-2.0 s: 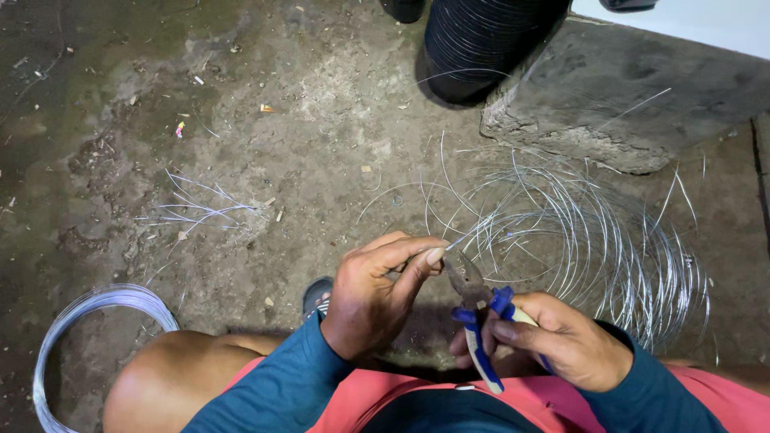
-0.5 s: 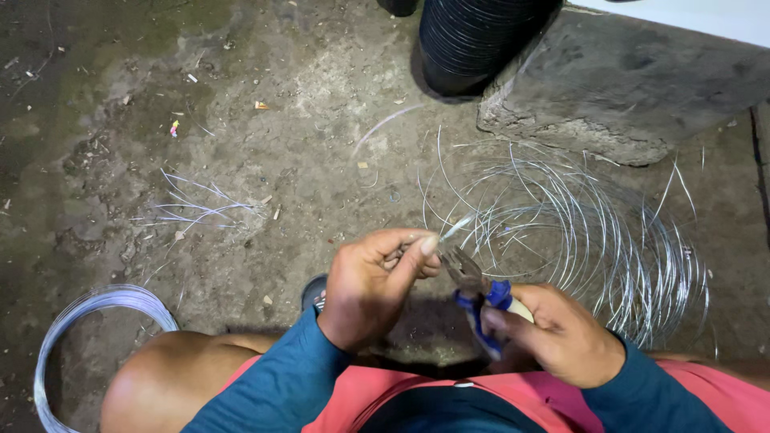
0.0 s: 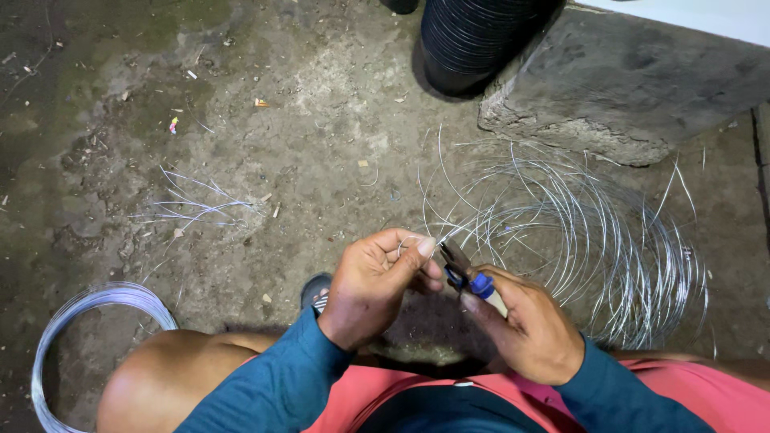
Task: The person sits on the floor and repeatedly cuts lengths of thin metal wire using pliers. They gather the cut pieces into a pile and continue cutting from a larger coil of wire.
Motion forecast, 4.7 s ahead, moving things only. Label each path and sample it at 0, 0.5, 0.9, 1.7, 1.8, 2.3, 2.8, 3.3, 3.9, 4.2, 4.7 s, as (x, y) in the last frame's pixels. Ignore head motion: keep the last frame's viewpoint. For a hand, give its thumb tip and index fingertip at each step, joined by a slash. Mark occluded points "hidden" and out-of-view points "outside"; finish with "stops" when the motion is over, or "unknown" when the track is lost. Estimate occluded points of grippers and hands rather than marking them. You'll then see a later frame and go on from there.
blue and cream handled pliers: (473, 280) (472, 279) (473, 281) (461, 281) stops
left hand: (424, 248)/(434, 254) (423, 245)/(432, 255) (421, 247)/(434, 257) (412, 272)/(418, 242) (412, 271)/(417, 245) (420, 256)/(415, 257) (419, 254)/(418, 255) (418, 254)/(422, 259) (418, 252)/(422, 256) (419, 253)/(426, 259) (420, 251)/(429, 258)
right hand: (468, 305)/(468, 291) (465, 303)/(468, 285) (469, 306)/(470, 288) (466, 310)/(456, 283) (466, 311)/(453, 278) (466, 313)/(451, 277) (456, 309)/(446, 278) (456, 310)/(448, 279) (454, 309)/(450, 278) (457, 311)/(453, 288) (453, 312)/(444, 286)

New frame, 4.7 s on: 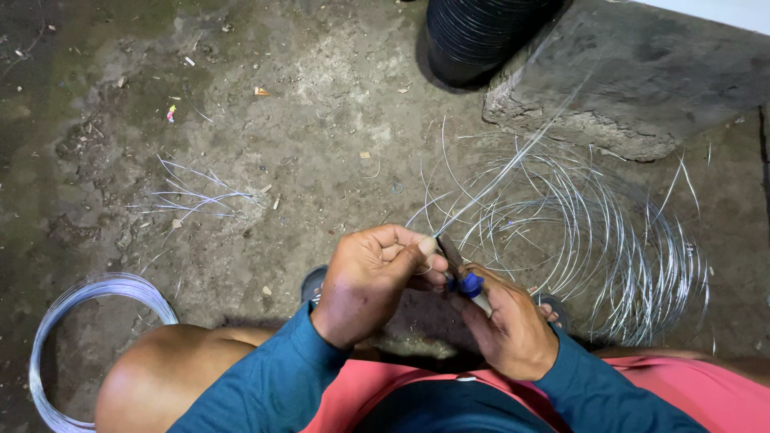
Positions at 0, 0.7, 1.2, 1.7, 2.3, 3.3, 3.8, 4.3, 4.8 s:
blue and cream handled pliers: (464, 279) (468, 282) (502, 262) (476, 259) (487, 262) (480, 258) (449, 321) (438, 326) (476, 243)
twisted bunch of thin wire strands: (439, 232) (441, 232) (446, 221) (452, 228) (463, 236) (452, 203) (380, 181) (366, 157) (430, 202)
left hand: (426, 244)/(435, 251) (424, 243)/(435, 251) (427, 245)/(440, 239) (447, 263)/(463, 263) (455, 260)/(471, 263) (440, 233)/(452, 231) (350, 149)/(361, 146) (343, 137)/(354, 134) (429, 214)/(433, 213)
right hand: (458, 306)/(450, 279) (460, 305)/(460, 286) (467, 285)/(475, 281) (451, 292)/(479, 297) (460, 286)/(492, 298) (458, 283)/(462, 278) (437, 345)/(438, 339) (434, 343)/(434, 343) (474, 267)/(471, 270)

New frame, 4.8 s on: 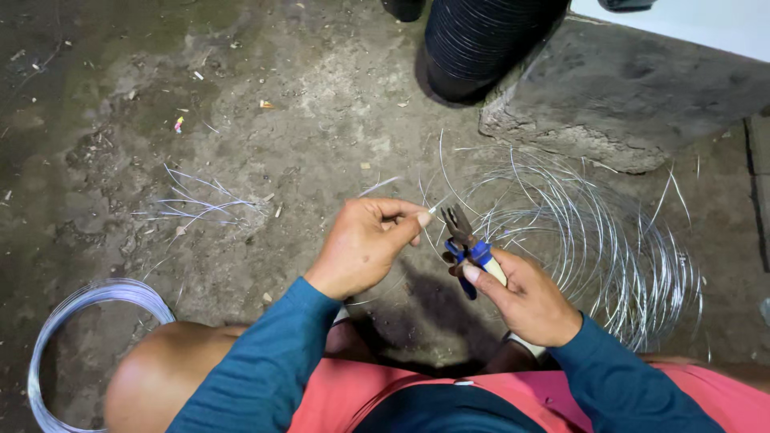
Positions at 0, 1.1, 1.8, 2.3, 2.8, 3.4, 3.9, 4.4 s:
blue and cream handled pliers: (469, 249) (473, 244) (463, 285) (472, 334) (498, 354) (499, 339) stops
twisted bunch of thin wire strands: (427, 213) (443, 230) (419, 234) (419, 234) (419, 234) (405, 225) (366, 206) (369, 180)
few loose curved wire strands: hidden hidden hidden hidden hidden (560, 274) (613, 230) (628, 199)
left hand: (425, 221)/(428, 220) (438, 235)/(442, 234) (219, 133)/(223, 130) (192, 167)/(122, 139) (336, 213)/(324, 189) (382, 257)/(370, 241) (346, 248)/(334, 241) (408, 185)/(406, 197)
right hand: (468, 272)/(465, 277) (466, 263)/(463, 255) (462, 304)/(471, 304) (487, 359)/(490, 349) (492, 351)/(501, 349) (546, 284)/(548, 280) (616, 242)/(619, 229) (647, 229)/(642, 208)

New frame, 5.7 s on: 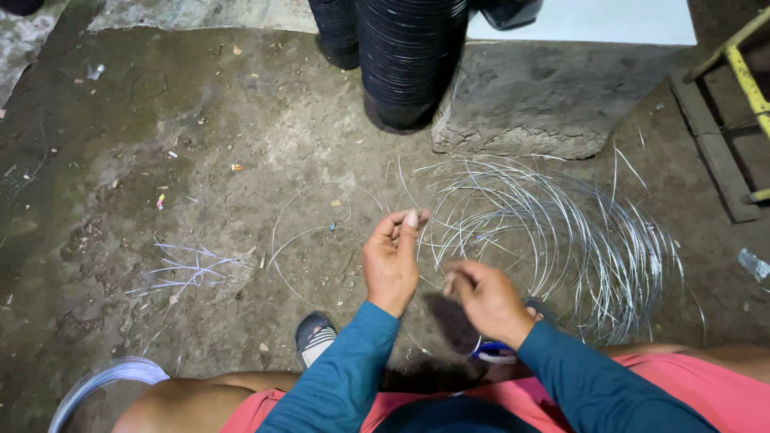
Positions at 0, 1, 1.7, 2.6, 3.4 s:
few loose curved wire strands: (433, 250) (460, 232) (414, 263) (424, 252) (456, 216)
left hand: (412, 219)/(420, 214) (450, 244)/(453, 239) (393, 209)/(405, 205) (296, 209)/(310, 208) (442, 241)/(426, 231)
right hand: (452, 282)/(439, 275) (473, 231)/(477, 214) (425, 286)/(423, 275) (512, 267)/(515, 259) (498, 236)/(499, 238)

